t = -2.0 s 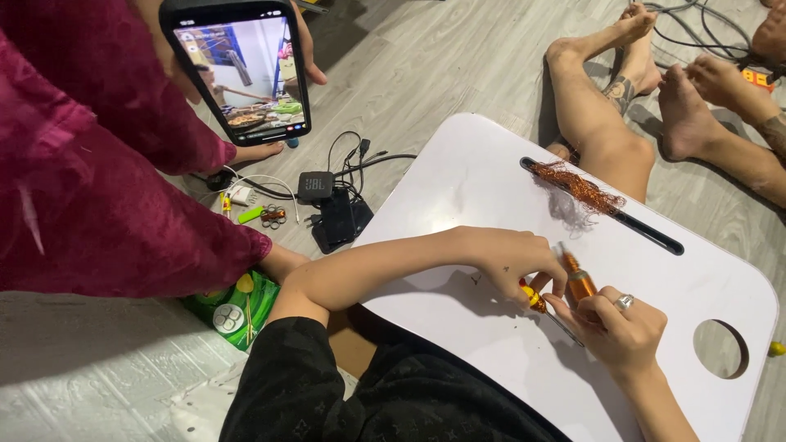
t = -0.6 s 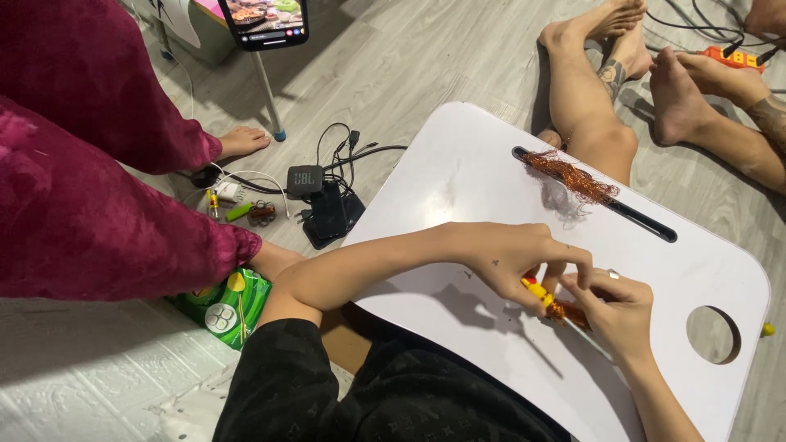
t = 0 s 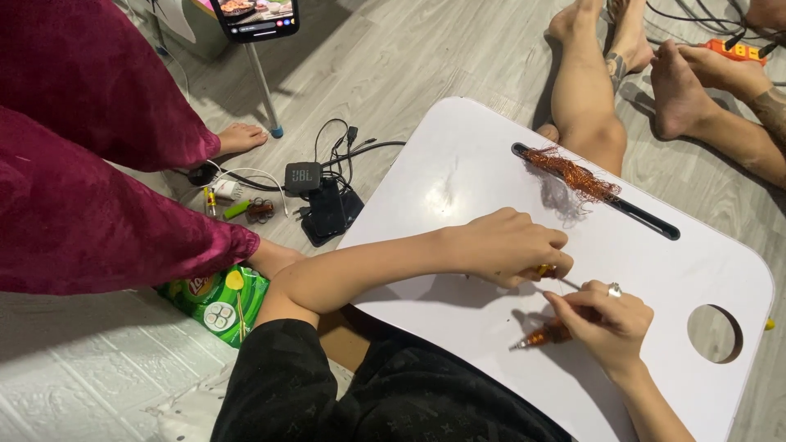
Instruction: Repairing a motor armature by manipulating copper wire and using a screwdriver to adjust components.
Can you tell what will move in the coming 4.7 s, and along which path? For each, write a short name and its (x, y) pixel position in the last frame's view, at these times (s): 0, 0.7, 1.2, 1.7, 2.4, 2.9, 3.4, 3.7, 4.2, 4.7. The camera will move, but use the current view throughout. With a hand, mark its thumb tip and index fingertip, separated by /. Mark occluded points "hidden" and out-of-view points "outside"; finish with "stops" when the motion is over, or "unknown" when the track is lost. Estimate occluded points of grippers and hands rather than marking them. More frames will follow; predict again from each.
screwdriver with red and yellow handle: (547, 271) (570, 289) (547, 295) (546, 281) (533, 295) (539, 279) (565, 255) (572, 260) (537, 320) (530, 286)
copper-wound motor armature: (555, 333) (584, 338) (589, 343) (597, 340) (597, 345) (604, 317) (628, 314) (652, 329) (613, 312) (619, 354)
left hand: (526, 270)/(546, 272) (555, 295)/(591, 277) (533, 300)/(548, 293) (530, 288)/(569, 278) (523, 300)/(547, 287) (530, 287)/(547, 270) (536, 251)/(541, 250) (569, 270)/(569, 263) (521, 318)/(577, 295) (521, 290)/(548, 276)
right hand: (553, 298)/(562, 303) (568, 281)/(566, 274) (561, 283)/(590, 300) (565, 282)/(586, 303) (561, 287)/(576, 306) (566, 292)/(576, 304) (584, 289)/(577, 289) (575, 289)/(564, 288) (572, 319)/(597, 325) (580, 292)/(563, 292)

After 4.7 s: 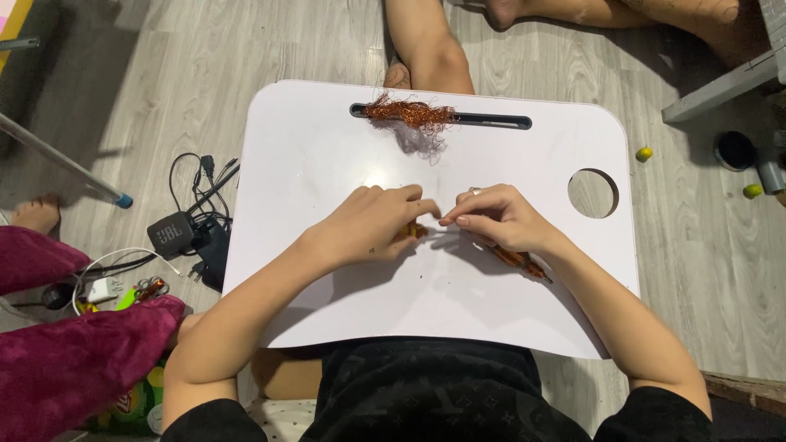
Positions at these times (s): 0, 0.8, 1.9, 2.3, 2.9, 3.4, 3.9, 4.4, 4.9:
screwdriver with red and yellow handle: (418, 231) (443, 255) (425, 248) (415, 169) (439, 208) (443, 263) (428, 270) (414, 172) (448, 275)
copper-wound motor armature: (511, 255) (501, 264) (492, 264) (514, 264) (513, 263) (504, 260) (490, 244) (505, 255) (503, 257)
left hand: (411, 239)/(429, 214) (442, 263)/(454, 240) (416, 258)/(415, 247) (406, 179)/(400, 184) (430, 218)/(431, 223) (439, 273)/(465, 219) (416, 281)/(436, 249) (402, 180)/(408, 184) (436, 278)/(433, 282)
right hand: (460, 216)/(447, 223) (449, 223)/(460, 233) (454, 233)/(490, 238) (462, 221)/(449, 231) (453, 213)/(444, 227) (450, 204)/(450, 216) (454, 195)/(476, 205) (458, 205)/(473, 224) (449, 226)/(459, 234)

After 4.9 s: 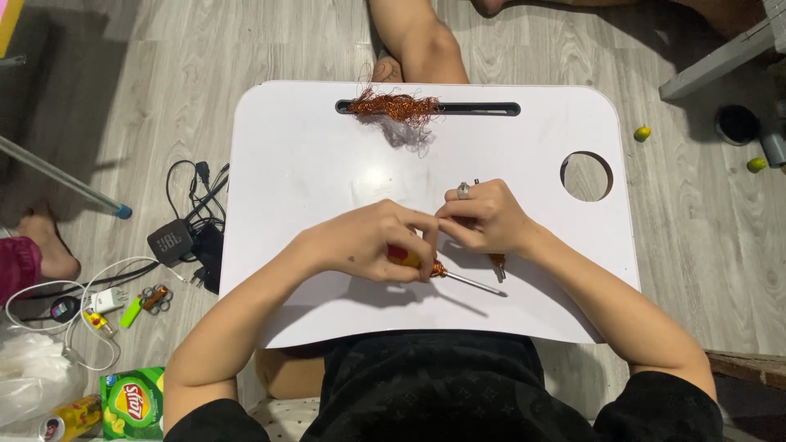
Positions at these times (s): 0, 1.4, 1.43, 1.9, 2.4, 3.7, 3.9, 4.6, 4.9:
screwdriver with red and yellow handle: (436, 268) (406, 174) (407, 175) (420, 209) (427, 218) (417, 205) (427, 250) (419, 256) (417, 241)
copper-wound motor armature: (494, 246) (510, 255) (509, 254) (507, 254) (510, 256) (506, 268) (512, 266) (486, 253) (485, 255)
left hand: (425, 272)/(421, 276) (403, 188)/(398, 182) (404, 190)/(399, 185) (411, 222)/(411, 215) (419, 231)/(417, 224) (414, 217)/(409, 216) (417, 256)/(413, 258) (400, 259)/(415, 250) (399, 244)/(414, 225)
right hand: (438, 218)/(448, 225) (437, 220)/(437, 227) (438, 220)/(437, 227) (443, 222)/(451, 235) (438, 221)/(456, 234) (436, 230)/(425, 233) (441, 225)/(430, 224) (434, 211)/(458, 218) (432, 208)/(459, 219)

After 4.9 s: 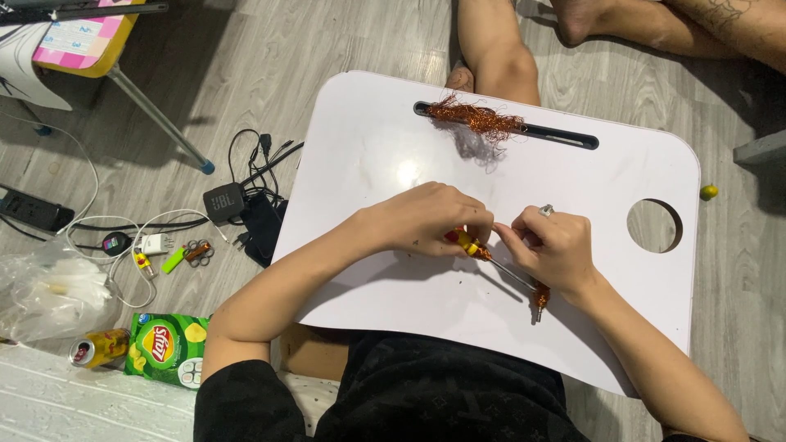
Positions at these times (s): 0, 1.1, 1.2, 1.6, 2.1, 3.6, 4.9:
screwdriver with red and yellow handle: (479, 252) (470, 227) (470, 227) (472, 227) (473, 227) (473, 221) (502, 209)
copper-wound motor armature: (543, 280) (540, 284) (540, 285) (540, 286) (539, 287) (538, 288) (520, 272)
left hand: (459, 251)/(479, 236) (459, 235)/(474, 215) (459, 234)/(473, 214) (461, 233)/(475, 212) (460, 234)/(474, 212) (462, 227)/(474, 208) (493, 218)/(512, 199)
right hand: (498, 223)/(522, 239) (489, 246)/(483, 242) (490, 245)/(484, 240) (488, 246)/(485, 243) (481, 247)/(481, 243) (488, 243)/(483, 237) (505, 224)/(495, 232)

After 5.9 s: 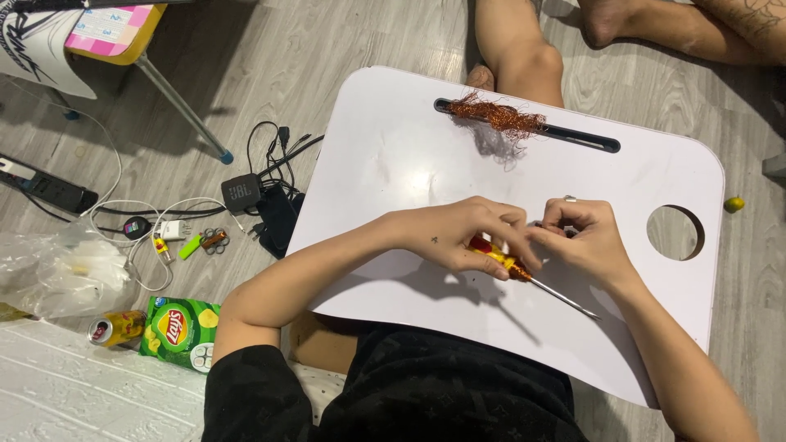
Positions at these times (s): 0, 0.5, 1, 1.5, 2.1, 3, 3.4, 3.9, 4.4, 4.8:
screwdriver with red and yellow handle: (517, 270) (496, 251) (502, 192) (517, 276) (491, 239) (518, 305) (496, 309) (489, 267) (481, 170) (458, 193)
copper-wound motor armature: (562, 231) (587, 232) (593, 216) (605, 215) (562, 202) (569, 192) (613, 201) (582, 230) (573, 253) (571, 257)
left hand: (506, 277)/(530, 269) (480, 259)/(493, 252) (496, 206)/(492, 200) (503, 281)/(521, 257) (484, 248)/(484, 244) (502, 308)/(502, 297) (480, 306)/(501, 305) (483, 281)/(488, 271) (485, 184)/(479, 178) (472, 194)/(472, 192)
right hand: (526, 234)/(552, 246) (520, 227)/(555, 249) (524, 241)/(517, 241) (528, 234)/(534, 233) (511, 258)/(522, 258) (528, 219)/(519, 213) (535, 200)/(545, 219) (549, 195)/(561, 218) (552, 229)/(545, 241) (530, 254)/(529, 262)

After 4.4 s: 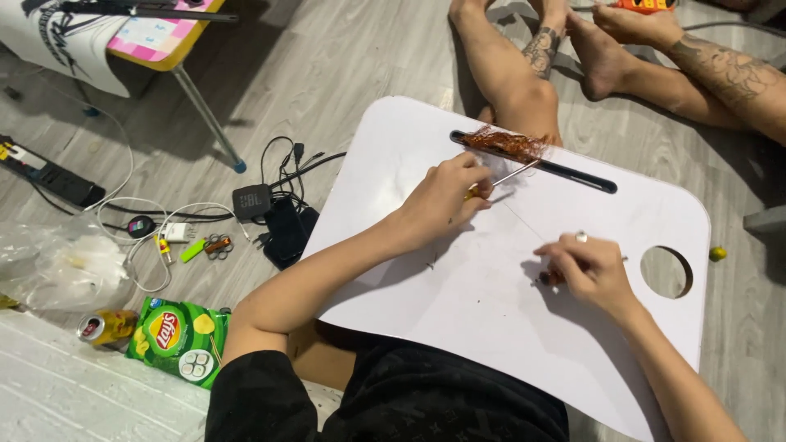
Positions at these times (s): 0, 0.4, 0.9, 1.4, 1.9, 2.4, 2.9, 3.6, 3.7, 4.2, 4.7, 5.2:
screwdriver with red and yellow handle: (484, 189) (463, 209) (498, 206) (500, 306) (494, 262) (520, 228) (514, 313) (511, 291) (511, 290) (508, 286) stops
copper-wound motor armature: (567, 273) (565, 275) (561, 276) (575, 265) (591, 274) (584, 282) (575, 274) (567, 249) stops
left hand: (487, 203)/(482, 196) (476, 210)/(476, 209) (493, 222)/(497, 221) (487, 309)/(523, 301) (483, 261)/(524, 233) (514, 242)/(512, 238) (512, 316)/(520, 311) (505, 293)/(509, 294) (506, 293)/(508, 293) (501, 291)/(507, 292) (507, 287)/(509, 286) (507, 284)/(510, 283)
right hand: (548, 249)/(541, 261) (527, 271)/(526, 279) (514, 295)/(507, 294) (541, 249)/(545, 265) (545, 252)/(565, 275) (523, 278)/(526, 283) (528, 261)/(526, 281) (532, 249)/(527, 241) stops

